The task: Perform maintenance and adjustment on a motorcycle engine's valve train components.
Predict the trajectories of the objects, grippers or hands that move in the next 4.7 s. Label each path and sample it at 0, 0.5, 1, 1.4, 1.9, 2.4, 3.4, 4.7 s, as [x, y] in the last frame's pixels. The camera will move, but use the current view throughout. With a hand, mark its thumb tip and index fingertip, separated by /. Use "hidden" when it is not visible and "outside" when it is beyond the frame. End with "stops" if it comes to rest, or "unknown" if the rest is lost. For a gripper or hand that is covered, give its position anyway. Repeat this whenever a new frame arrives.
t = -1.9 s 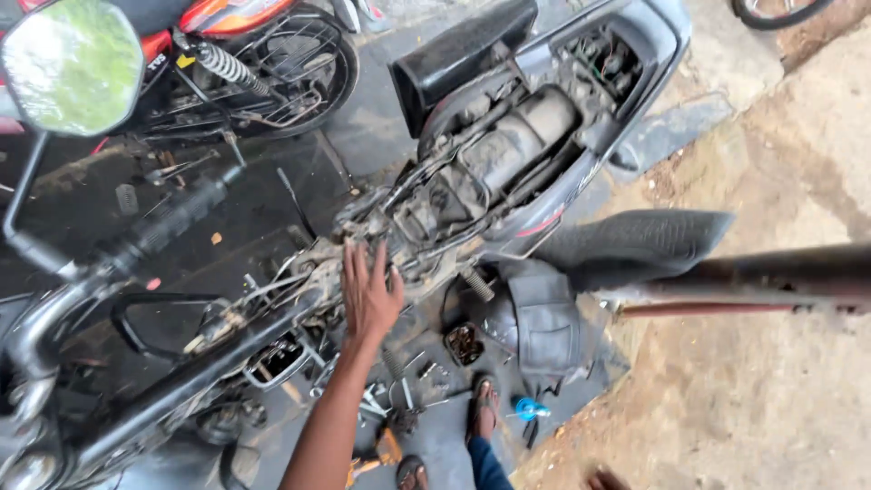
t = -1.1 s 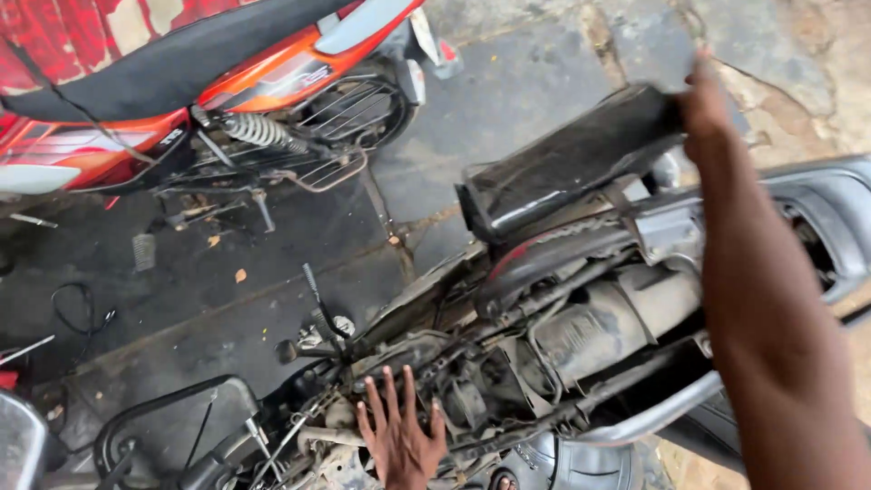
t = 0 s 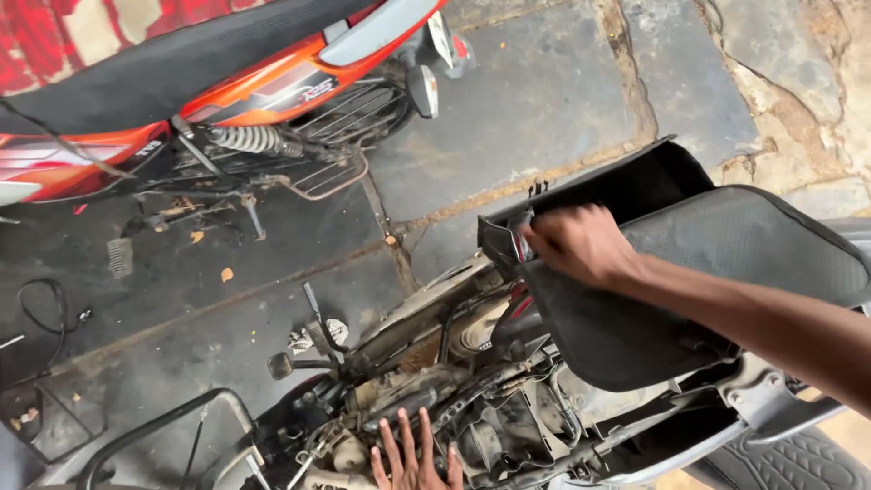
black saddlebag flap: [687, 279] [659, 290] [679, 253] [861, 401] [861, 401] hidden hidden hidden
clear plastic parts bag: hidden hidden [553, 190] outside outside outside [398, 447] [430, 465]
left hand: [448, 443]/[421, 410] [443, 448]/[416, 411] [470, 431]/[438, 389] [466, 464]/[432, 419] outside outside [370, 464]/[365, 453] [423, 482]/[426, 473]
right hand: [527, 234]/[556, 249] [533, 239]/[539, 231] [575, 183]/[576, 192] outside outside outside [422, 410]/[417, 415] [449, 419]/[436, 417]

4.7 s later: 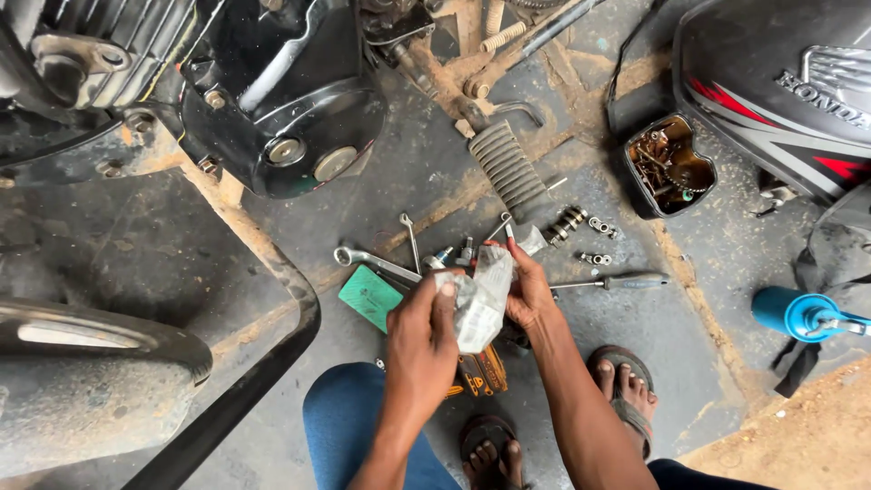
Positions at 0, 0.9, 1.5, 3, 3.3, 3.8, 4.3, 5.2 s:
clear plastic parts bag: [480, 299] [494, 296] [465, 362] [415, 348] [383, 341] [392, 349] [357, 353] [303, 366]
steel camshaft with bearings: hidden hidden [488, 242] [536, 237] [548, 241] [460, 283] [313, 407] [304, 400]
left hand: [449, 289]/[459, 278] [459, 332]/[466, 283] [436, 456]/[436, 435] [317, 389]/[331, 382] [267, 366]/[269, 360] [313, 391]/[309, 378] [289, 426]/[280, 416] [311, 413]/[296, 406]
right hand: [512, 238]/[486, 243] [501, 240]/[484, 246] [501, 238]/[484, 237] [554, 203]/[530, 210] [563, 204]/[534, 210] [467, 247]/[447, 248] [294, 430]/[299, 424] [316, 388]/[300, 353]

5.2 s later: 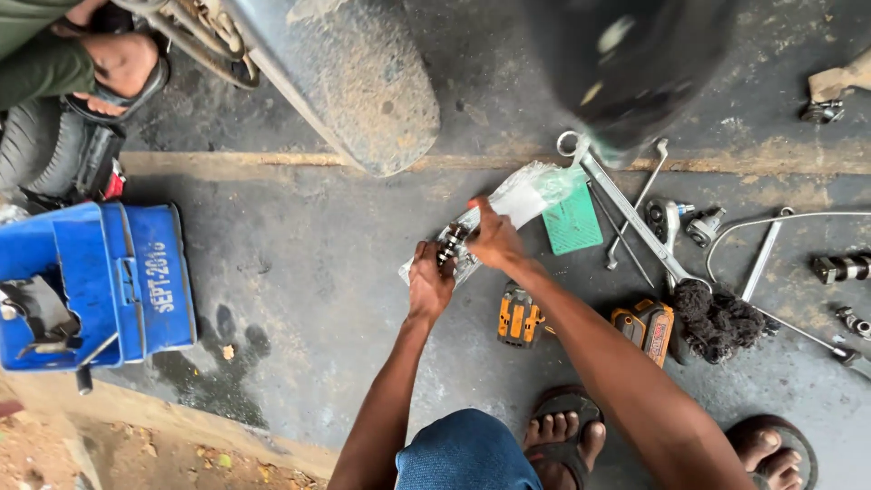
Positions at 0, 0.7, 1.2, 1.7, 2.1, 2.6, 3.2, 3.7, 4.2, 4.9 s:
clear plastic parts bag: [504, 208] [474, 216] [502, 329] stops
steel camshaft with bearings: [452, 245] [438, 233] [524, 248] [805, 296] hidden hidden hidden hidden outside outside
left hand: [449, 260]/[442, 245] [446, 245]/[442, 240] [454, 255]/[451, 245] [756, 331]/[786, 248] unknown
right hand: [470, 243]/[474, 203] [485, 222]/[461, 199] [540, 240]/[533, 214] outside/[820, 280] unknown

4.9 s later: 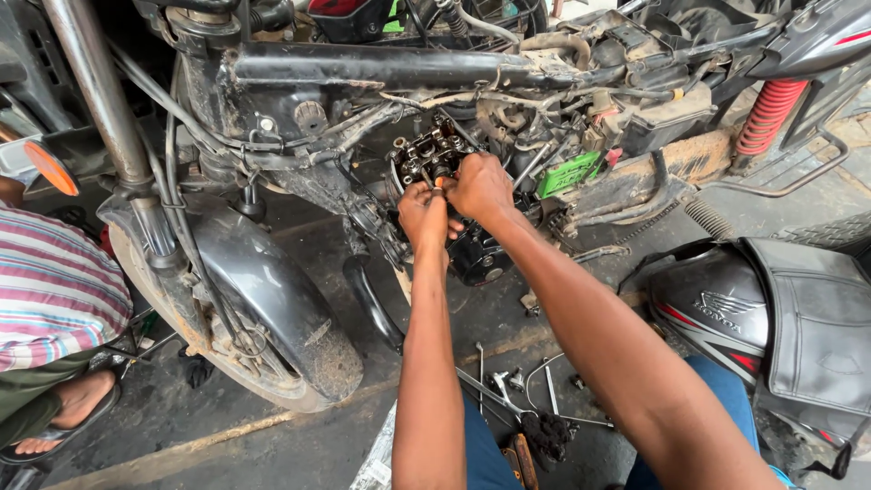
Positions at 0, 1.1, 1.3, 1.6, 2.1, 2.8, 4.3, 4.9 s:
left hand: [438, 190]/[431, 185] [442, 188]/[447, 202] [445, 187]/[453, 202] [442, 185]/[447, 189] [443, 179]/[445, 188] [429, 186]/[427, 186] stops
right hand: [442, 182]/[464, 176] [448, 182]/[466, 199] [449, 176]/[465, 191] [448, 180]/[462, 198] [450, 196]/[468, 180] [459, 173]/[470, 186] [449, 179]/[460, 189] [446, 183]/[462, 172]

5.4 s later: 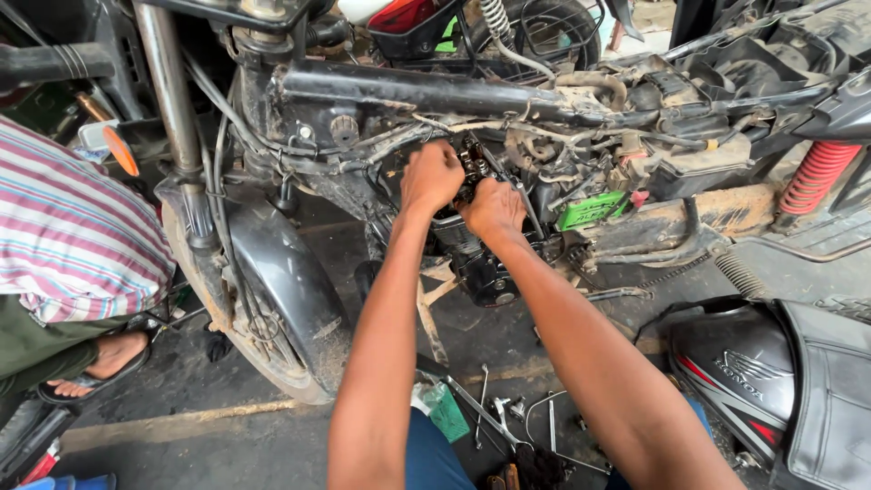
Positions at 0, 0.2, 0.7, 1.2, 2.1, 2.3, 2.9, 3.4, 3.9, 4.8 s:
left hand: [447, 158]/[449, 152] [456, 178]/[457, 170] [462, 201]/[464, 172] [459, 179]/[462, 172] [452, 196]/[452, 177] [454, 195]/[453, 173] [454, 196]/[449, 173] [459, 193]/[446, 176] [462, 190]/[443, 171] [457, 192]/[452, 174]
right hand: [458, 206]/[482, 198] [463, 202]/[476, 211] [461, 200]/[475, 208] [465, 198]/[483, 191] [461, 209]/[479, 193] [461, 208]/[481, 192] [460, 202]/[482, 195] [466, 202]/[476, 212] [462, 195]/[477, 218] [460, 199]/[476, 199]

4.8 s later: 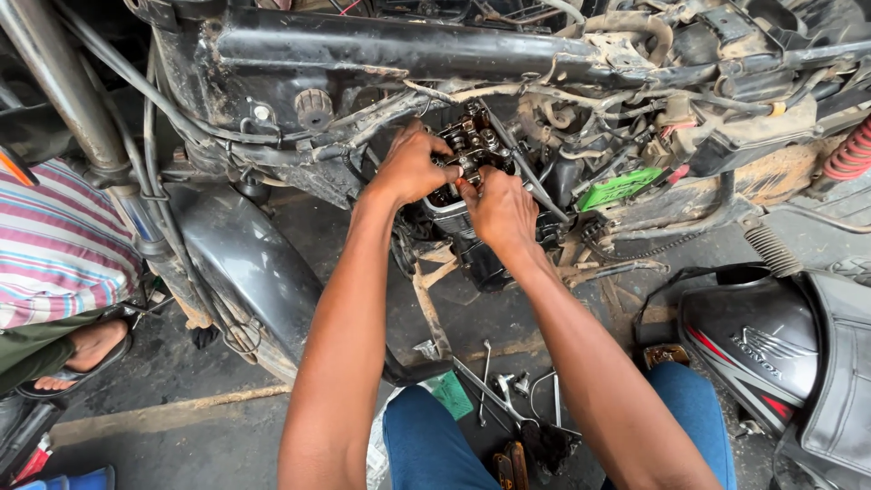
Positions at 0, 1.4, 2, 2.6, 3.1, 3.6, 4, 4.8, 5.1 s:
left hand: [458, 175]/[451, 153] [468, 200]/[450, 153] [467, 193]/[448, 143] [458, 192]/[447, 160] [455, 198]/[446, 153] [457, 192]/[447, 164] [459, 191]/[451, 159] [464, 193]/[446, 152] [465, 196]/[447, 151]
right hand: [461, 187]/[480, 184] [471, 179]/[482, 195] [462, 175]/[478, 200] [466, 175]/[476, 195] [469, 179]/[479, 187] [465, 175]/[479, 191] [469, 175]/[480, 190] [480, 175]/[488, 165] [483, 186]/[485, 173]

